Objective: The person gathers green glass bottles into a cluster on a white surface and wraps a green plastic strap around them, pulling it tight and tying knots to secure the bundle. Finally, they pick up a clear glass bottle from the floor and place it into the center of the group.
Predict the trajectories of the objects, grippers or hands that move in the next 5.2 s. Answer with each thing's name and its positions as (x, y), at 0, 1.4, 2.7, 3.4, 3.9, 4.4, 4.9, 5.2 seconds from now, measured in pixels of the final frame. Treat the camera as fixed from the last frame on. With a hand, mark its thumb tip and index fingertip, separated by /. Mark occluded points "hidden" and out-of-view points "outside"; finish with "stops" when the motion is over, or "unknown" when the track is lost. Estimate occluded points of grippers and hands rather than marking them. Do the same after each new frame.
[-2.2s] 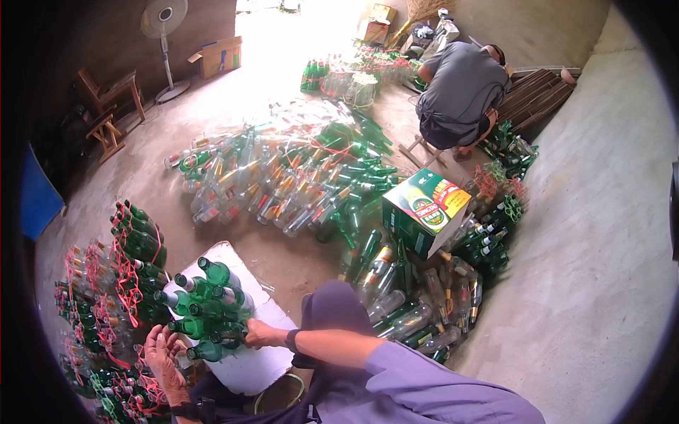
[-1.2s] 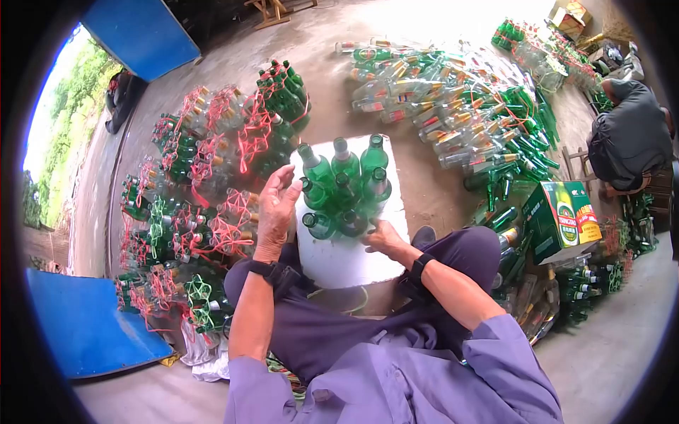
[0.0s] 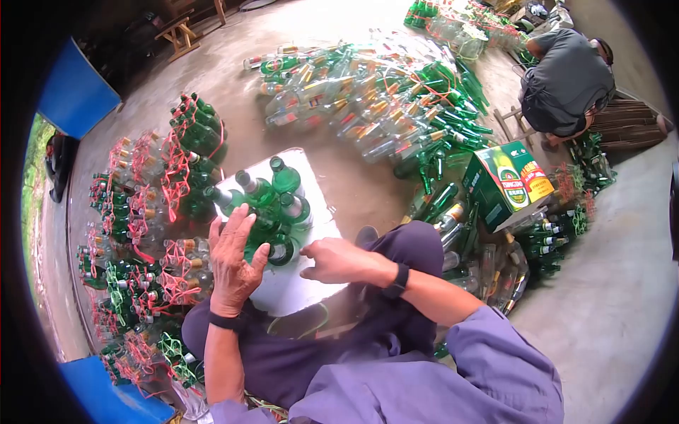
green glass bottle: hidden (409, 157) (300, 250) (277, 262) (308, 248) (304, 246) (305, 240) (307, 238)
left hand: (266, 245)/(252, 216) (270, 235)/(254, 210) (261, 247)/(247, 220) (261, 250)/(245, 223) (218, 241)/(202, 221) (214, 236)/(234, 233) (223, 236)/(238, 225) (225, 239)/(239, 227)
right hand: (307, 274)/(311, 260) (423, 151)/(428, 142) (329, 223)/(349, 209) (300, 246)/(312, 231) (324, 262)/(323, 244) (310, 255)/(308, 241) stops

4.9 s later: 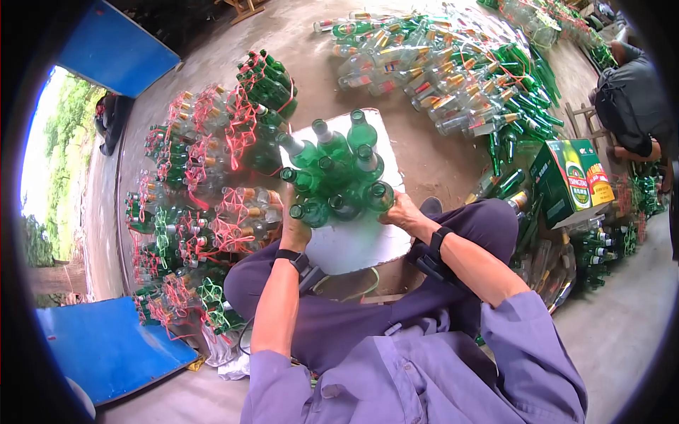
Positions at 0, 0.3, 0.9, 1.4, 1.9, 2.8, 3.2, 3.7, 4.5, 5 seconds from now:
green plastic strap: hidden hidden hidden hidden hidden hidden hidden (292, 369) (168, 354) (170, 334)
left hand: (289, 185)/(306, 176) (291, 187)/(306, 178) (293, 190)/(304, 178) (173, 229)/(182, 215) (297, 325)/(298, 320) (313, 323)/(315, 321) (312, 320)/(314, 318) (267, 316)/(268, 312) (113, 317)/(105, 308) (82, 290)/(71, 276)
right hand: (375, 212)/(376, 199) (377, 212)/(376, 196) (371, 209)/(374, 195) (376, 224)/(382, 219) (371, 249)/(380, 251) (355, 247)/(356, 241) (346, 244)/(348, 237) (350, 250)/(356, 243) (286, 298)/(282, 283) (197, 329)/(199, 313)

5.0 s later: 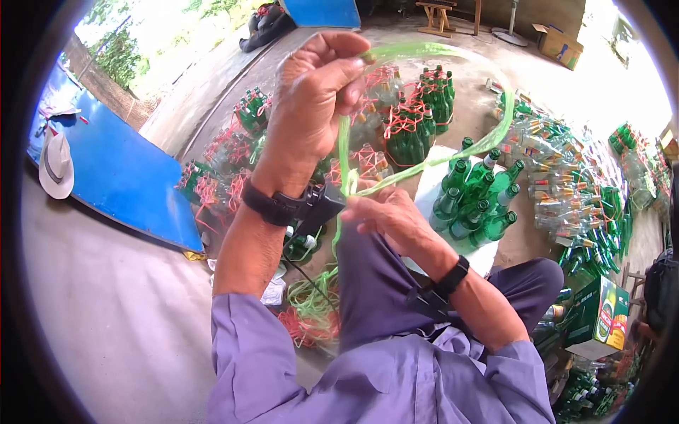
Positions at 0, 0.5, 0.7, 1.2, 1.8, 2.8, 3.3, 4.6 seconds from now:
green plastic strap: (350, 178) (368, 179) (365, 180) (377, 178) (397, 196) (407, 212) (408, 210) (433, 226)
left hand: (361, 63)/(365, 46) (326, 117)/(333, 116) (298, 156)/(329, 154) (372, 194)/(383, 187) (381, 205)/(383, 200) (382, 215)/(384, 212) (375, 204)/(377, 201) (413, 227)/(424, 216)
right hand: (350, 201)/(347, 196) (382, 184)/(374, 181) (388, 180)/(381, 176) (384, 188)/(374, 182) (410, 220)/(395, 205) (434, 222)/(430, 219) (475, 239)/(470, 242) (471, 265)/(480, 226)

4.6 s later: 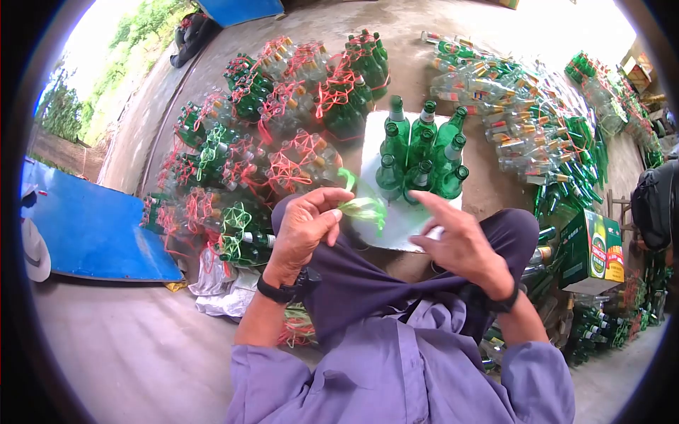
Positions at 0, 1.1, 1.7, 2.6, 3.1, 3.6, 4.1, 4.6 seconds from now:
green plastic strap: (362, 208) (364, 220) (331, 251) (377, 241) (341, 232) (391, 250) (373, 202) (402, 137)
left hand: (339, 215)/(350, 199) (301, 193)/(298, 170) (192, 263)/(194, 265) (340, 237)/(345, 234) (263, 223)/(261, 215) (378, 262)/(377, 254) (294, 216)/(291, 225) (261, 166)/(263, 172)
right hand: (417, 241)/(417, 195) (443, 234)/(438, 228) (460, 225)/(457, 219) (418, 248)/(423, 247) (422, 244)/(424, 243) (415, 252)/(417, 251) (464, 194)/(467, 195) (532, 133)/(529, 137)

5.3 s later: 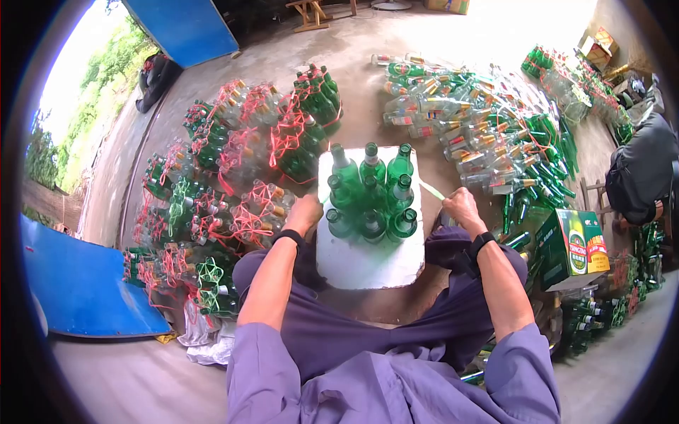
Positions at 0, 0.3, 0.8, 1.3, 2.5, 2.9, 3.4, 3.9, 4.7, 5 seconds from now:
green plastic strap: (431, 190) (426, 215) (415, 239) (399, 255) (378, 252) (374, 256) (371, 250) (359, 257) stops
left hand: (317, 205)/(316, 207) (328, 235)/(324, 240) (334, 253)/(332, 252) (335, 248)/(336, 248) (360, 260)/(361, 260) (356, 259)/(356, 258) (352, 260)/(353, 259) (349, 264)/(350, 261) (345, 271)/(350, 268) (342, 270)/(348, 265)
right hand: (450, 198)/(451, 200) (432, 227)/(435, 228) (419, 256)/(422, 257) (387, 296)/(395, 296) (346, 272)/(349, 281) (354, 277)/(363, 285) (352, 271)/(346, 268) (357, 262)/(359, 264) (360, 253)/(357, 258) (360, 252)/(359, 257)

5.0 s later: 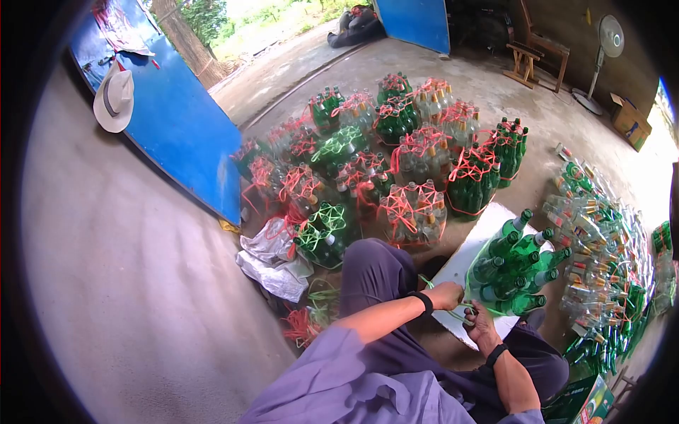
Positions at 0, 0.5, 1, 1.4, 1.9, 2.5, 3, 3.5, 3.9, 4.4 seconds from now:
green plastic strap: (471, 302) (471, 299) (470, 297) (468, 297) (469, 301) (472, 298) (470, 297) (471, 295) (469, 293) (467, 289)
left hand: (451, 303)/(457, 303) (451, 299)/(455, 299) (454, 296)/(457, 297) (453, 294)/(458, 296) (460, 290)/(461, 293) (467, 288)/(466, 290) (464, 291)/(465, 281) (463, 291)/(462, 289) (461, 283)/(463, 284) (454, 271)/(454, 277)
right hand: (473, 300)/(468, 303) (469, 298)/(464, 300) (467, 301)/(465, 303) (466, 303)/(467, 305) (465, 303)/(466, 305) (465, 301)/(465, 302) (465, 301)/(465, 295) (468, 300)/(465, 288) (467, 300)/(463, 293) (470, 297)/(464, 296)

